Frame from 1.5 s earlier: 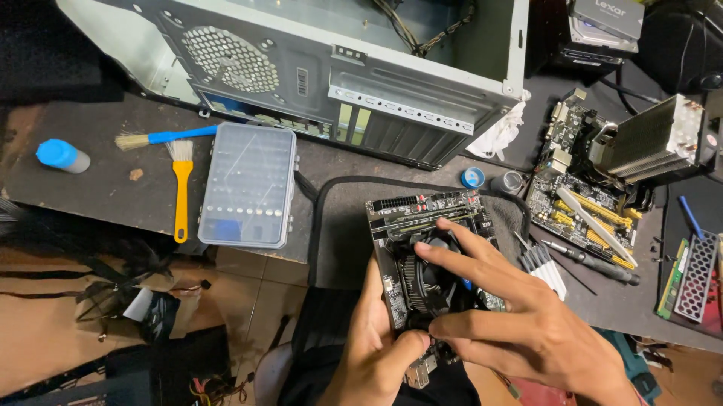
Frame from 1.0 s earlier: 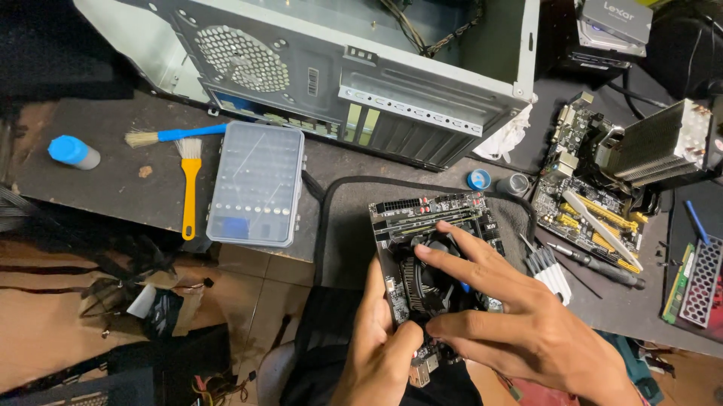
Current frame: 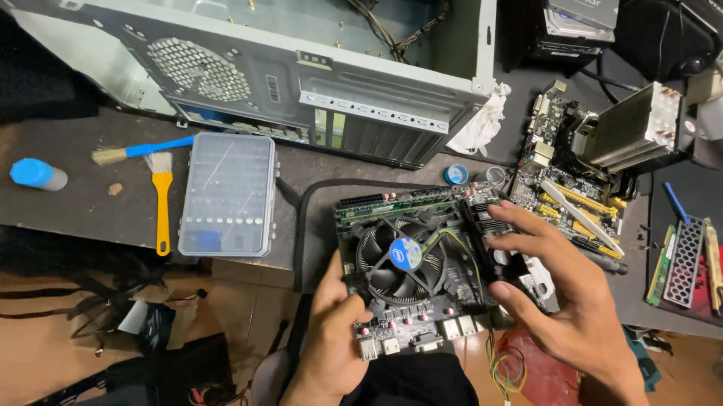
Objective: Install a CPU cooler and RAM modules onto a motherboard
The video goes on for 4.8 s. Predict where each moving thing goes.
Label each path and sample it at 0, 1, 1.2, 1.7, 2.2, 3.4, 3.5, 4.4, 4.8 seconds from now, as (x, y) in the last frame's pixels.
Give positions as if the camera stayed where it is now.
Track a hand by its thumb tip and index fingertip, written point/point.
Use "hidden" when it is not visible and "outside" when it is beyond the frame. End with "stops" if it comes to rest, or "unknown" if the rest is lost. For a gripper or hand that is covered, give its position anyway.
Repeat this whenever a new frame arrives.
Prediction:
black motherboard with round Intel fan cooler: (424, 271) (415, 267) (416, 264) (421, 263) (419, 263) (414, 259) (413, 257) stops
left hand: (368, 311)/(378, 241) (335, 297)/(295, 241) (389, 303)/(364, 248) (428, 270)/(427, 264) (430, 273)/(427, 263) (396, 225)/(409, 220) (394, 224)/(413, 222) (383, 227)/(399, 223) (386, 232)/(395, 226)
right hand: (495, 280)/(489, 245) (448, 319)/(433, 287) (454, 318)/(437, 287) (452, 318)/(432, 285) (443, 315)/(432, 283) (437, 319)/(444, 283) (436, 317)/(442, 280) (435, 330)/(425, 279) (432, 328)/(414, 274)

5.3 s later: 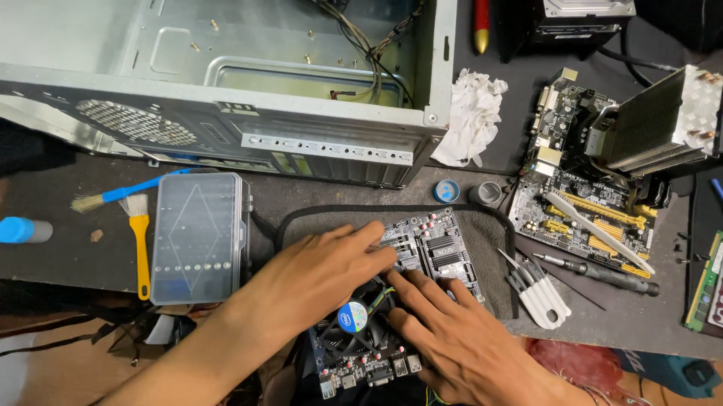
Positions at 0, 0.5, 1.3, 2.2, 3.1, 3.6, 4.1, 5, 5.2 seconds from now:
black motherboard with round Intel fan cooler: (387, 300) (389, 299) (389, 300) (377, 309) (368, 331) (367, 340) (374, 323) (379, 318) (379, 319)
left hand: (361, 272)/(368, 272) (367, 266)/(365, 281) (375, 333)/(377, 284) (386, 357)/(341, 286) unknown
right hand: (421, 372)/(394, 318) (421, 371)/(399, 321) (421, 368)/(393, 316) (392, 293)/(380, 282) (371, 296)/(366, 282) (378, 301)/(358, 290) (396, 282)/(373, 274) (385, 282)/(385, 278) (387, 281)/(390, 281)

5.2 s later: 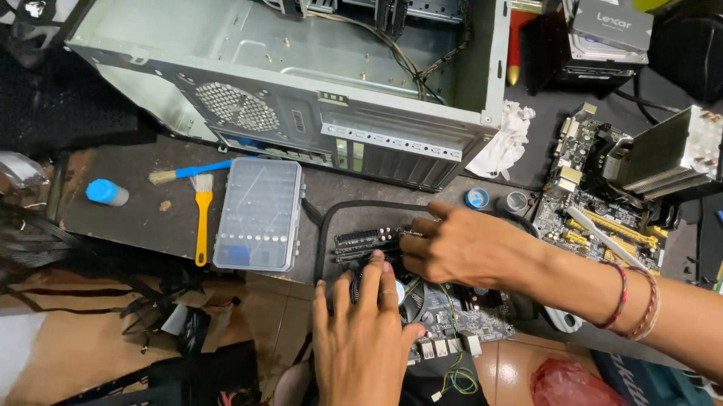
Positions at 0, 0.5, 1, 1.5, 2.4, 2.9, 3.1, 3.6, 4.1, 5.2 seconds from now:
black motherboard with round Intel fan cooler: (417, 292) (416, 291) (416, 290) (415, 292) (417, 293) (416, 294) (416, 293) (417, 295) (430, 294) (437, 282)
left hand: (423, 335)/(385, 265) (422, 336)/(385, 264) (421, 336)/(385, 263) (422, 338)/(384, 265) (422, 337)/(385, 266) (421, 337)/(385, 265) (422, 338)/(385, 266) (421, 336)/(386, 264) (429, 309)/(404, 255) (419, 248)/(418, 254)
right hand: (426, 259)/(429, 259) (421, 259)/(429, 256) (421, 266)/(428, 260) (419, 268)/(432, 266) (417, 263)/(422, 257) (421, 259)/(421, 254) (421, 258)/(418, 255) (418, 256)/(418, 250) (458, 231)/(467, 231) (456, 302)/(434, 260)

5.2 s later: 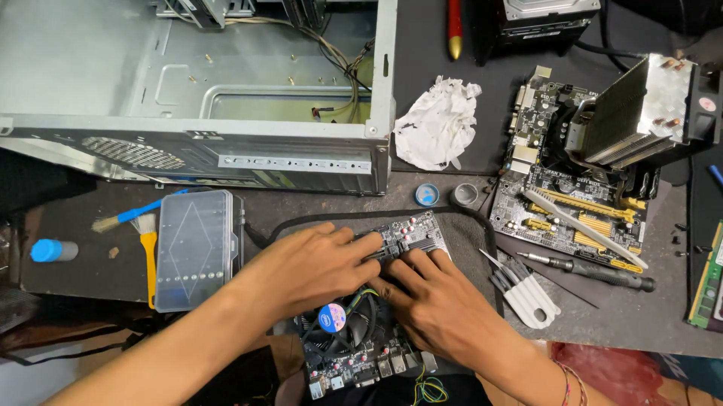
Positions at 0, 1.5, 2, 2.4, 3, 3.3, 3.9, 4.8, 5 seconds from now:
left hand: (349, 269)/(348, 276) (364, 342)/(348, 277) (363, 340)/(349, 279) (364, 340)/(349, 279) (363, 340)/(347, 279) (363, 340)/(346, 281) (363, 344)/(345, 284) (368, 354)/(326, 273) (370, 354)/(324, 275)
right hand: (400, 318)/(371, 277) (392, 307)/(371, 272) (387, 303)/(370, 269) (388, 300)/(369, 268) (388, 299)/(366, 269) (384, 303)/(367, 270) (388, 300)/(371, 277) (361, 279)/(362, 275) (359, 282)/(382, 281)

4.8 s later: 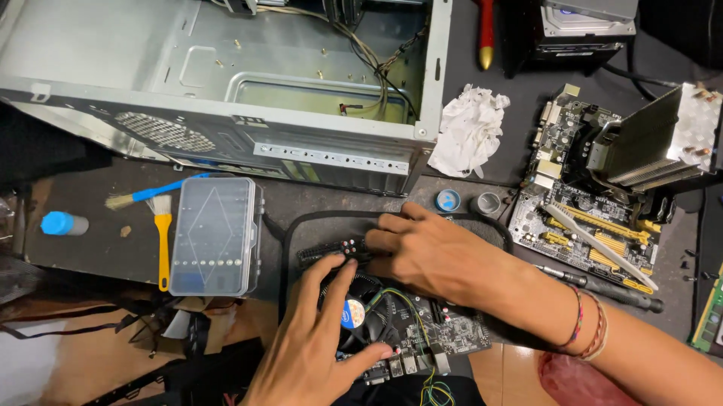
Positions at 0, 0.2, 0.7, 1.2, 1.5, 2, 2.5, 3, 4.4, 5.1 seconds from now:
black motherboard with round Intel fan cooler: (391, 307) (388, 306) (384, 306) (383, 307) (377, 307) (372, 309) (375, 307) (357, 322) (350, 321) (347, 328)
left hand: (386, 348)/(351, 265) (389, 349)/(349, 267) (388, 350)/(349, 273) (386, 349)/(349, 275) (362, 361)/(345, 308) (331, 355)/(318, 317) (355, 403)/(310, 307) (312, 369)/(303, 333) (317, 372)/(297, 321) (330, 378)/(304, 340)
right hand: (385, 273)/(385, 270) (381, 277)/(404, 277) (390, 271)/(384, 272) (377, 277)/(384, 273) (389, 313)/(397, 304) (388, 350)/(386, 334) (392, 349)/(396, 340) (381, 347)/(383, 337) (382, 397)/(378, 343) (368, 339)/(371, 329)

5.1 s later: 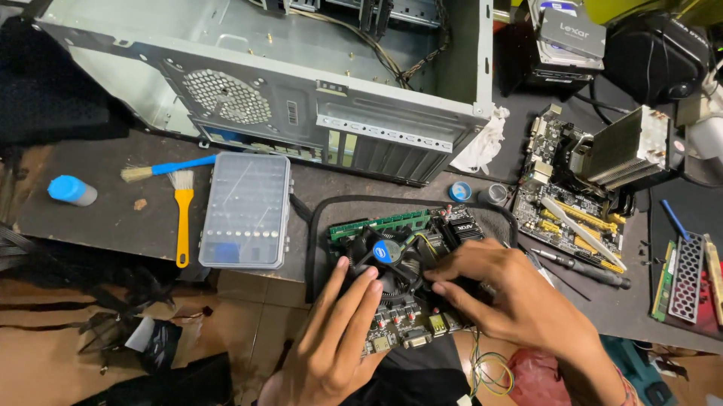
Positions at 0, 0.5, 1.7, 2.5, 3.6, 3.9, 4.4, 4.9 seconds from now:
left hand: (397, 325)/(378, 287) (390, 314)/(383, 282) (406, 332)/(389, 292) (376, 314)/(363, 306) (387, 315)/(364, 308) (375, 307)/(366, 303) (375, 308)/(364, 303) (342, 282)/(344, 262)
right hand: (435, 286)/(429, 282) (438, 288)/(455, 290) (430, 290)/(450, 299) (427, 300)/(440, 287) (414, 304)/(417, 251) stops

